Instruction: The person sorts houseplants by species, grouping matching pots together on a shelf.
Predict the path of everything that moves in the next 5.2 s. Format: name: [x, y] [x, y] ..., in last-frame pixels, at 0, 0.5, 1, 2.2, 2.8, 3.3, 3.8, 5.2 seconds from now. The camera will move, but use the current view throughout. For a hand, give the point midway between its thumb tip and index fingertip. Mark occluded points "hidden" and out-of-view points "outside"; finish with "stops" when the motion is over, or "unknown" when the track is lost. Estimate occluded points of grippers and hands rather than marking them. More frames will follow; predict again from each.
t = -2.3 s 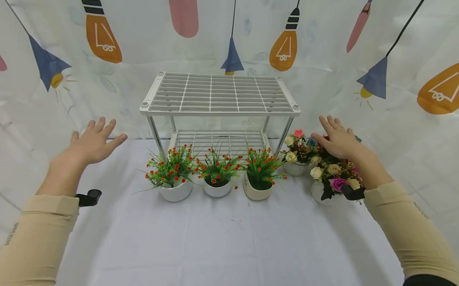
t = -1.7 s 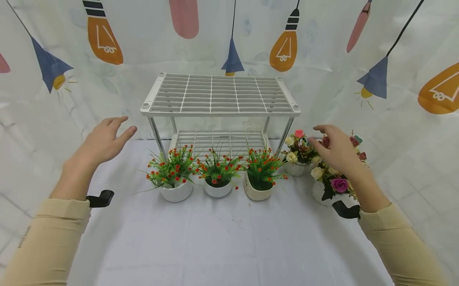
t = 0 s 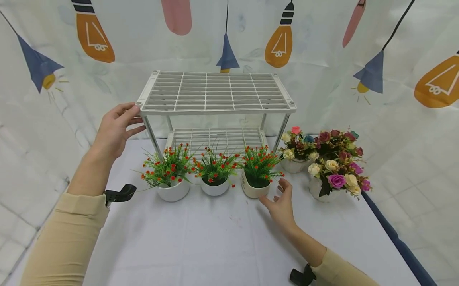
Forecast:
red-flowered grass plant in cream lettered pot: [257, 174] [257, 174] [258, 172] [276, 160] [281, 140] [278, 113] [244, 86] [173, 64]
right hand: [264, 189] [250, 183] [251, 182] [268, 171] [273, 153] [268, 126] [236, 102] [165, 74]

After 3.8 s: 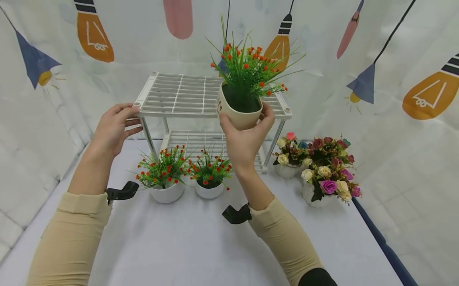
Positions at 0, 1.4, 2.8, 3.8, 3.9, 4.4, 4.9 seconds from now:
red-flowered grass plant in cream lettered pot: [242, 91] [173, 67] [167, 69] stops
right hand: [234, 106] [165, 76] [168, 87] [224, 146] [229, 153] [231, 185] [214, 187]

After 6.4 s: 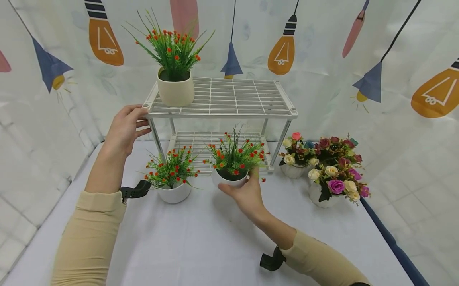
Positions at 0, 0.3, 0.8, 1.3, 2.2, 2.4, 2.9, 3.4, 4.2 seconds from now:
red-flowered grass plant in small round white pot: [232, 164] [238, 154] [249, 114] [236, 75] [231, 70] stops
right hand: [224, 170] [231, 161] [240, 122] [231, 86] [225, 77] [229, 79] [225, 102] [211, 160] [193, 189]

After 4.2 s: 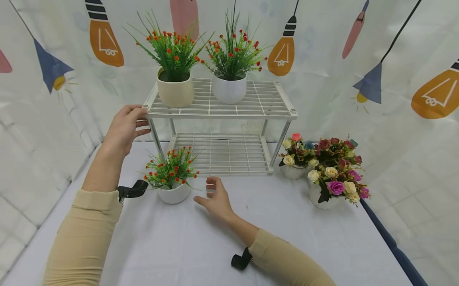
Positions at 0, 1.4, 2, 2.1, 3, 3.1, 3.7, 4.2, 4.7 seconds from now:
red-flowered grass plant in wide ribbed white pot: [172, 177] [172, 175] [173, 175] [174, 175] [196, 175] [196, 175] [205, 174] [233, 161] [264, 150]
right hand: [192, 190] [163, 182] [164, 182] [165, 183] [187, 181] [187, 181] [195, 181] [222, 166] [254, 153]

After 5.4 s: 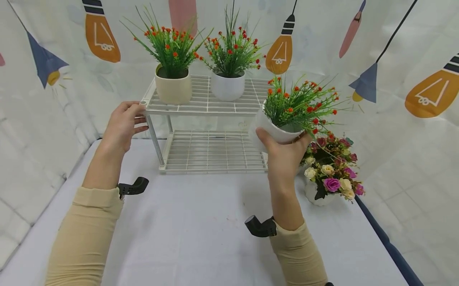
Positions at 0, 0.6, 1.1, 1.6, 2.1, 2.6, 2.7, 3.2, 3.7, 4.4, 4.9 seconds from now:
red-flowered grass plant in wide ribbed white pot: [285, 120] [287, 75] [279, 69] [273, 67] stops
right hand: [274, 122] [278, 76] [272, 71] [267, 69] [270, 72] [281, 92] [282, 102] [288, 150] [301, 183] [330, 201] [324, 196]

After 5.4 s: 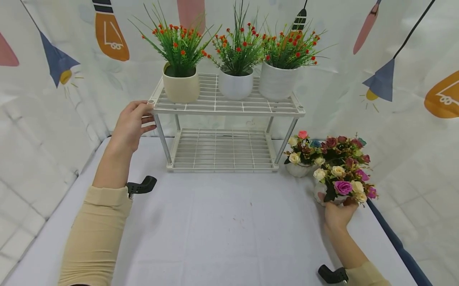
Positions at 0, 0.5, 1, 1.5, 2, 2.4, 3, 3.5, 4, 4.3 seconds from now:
purple and cream roses in white pot: [339, 185] [339, 185] [334, 183] [322, 180] [295, 172] [281, 164] [259, 155] [255, 151] [251, 146] [239, 141]
right hand: [334, 194] [335, 193] [326, 192] [315, 186] [288, 178] [275, 172] [252, 164] [250, 160] [245, 156] [233, 151]

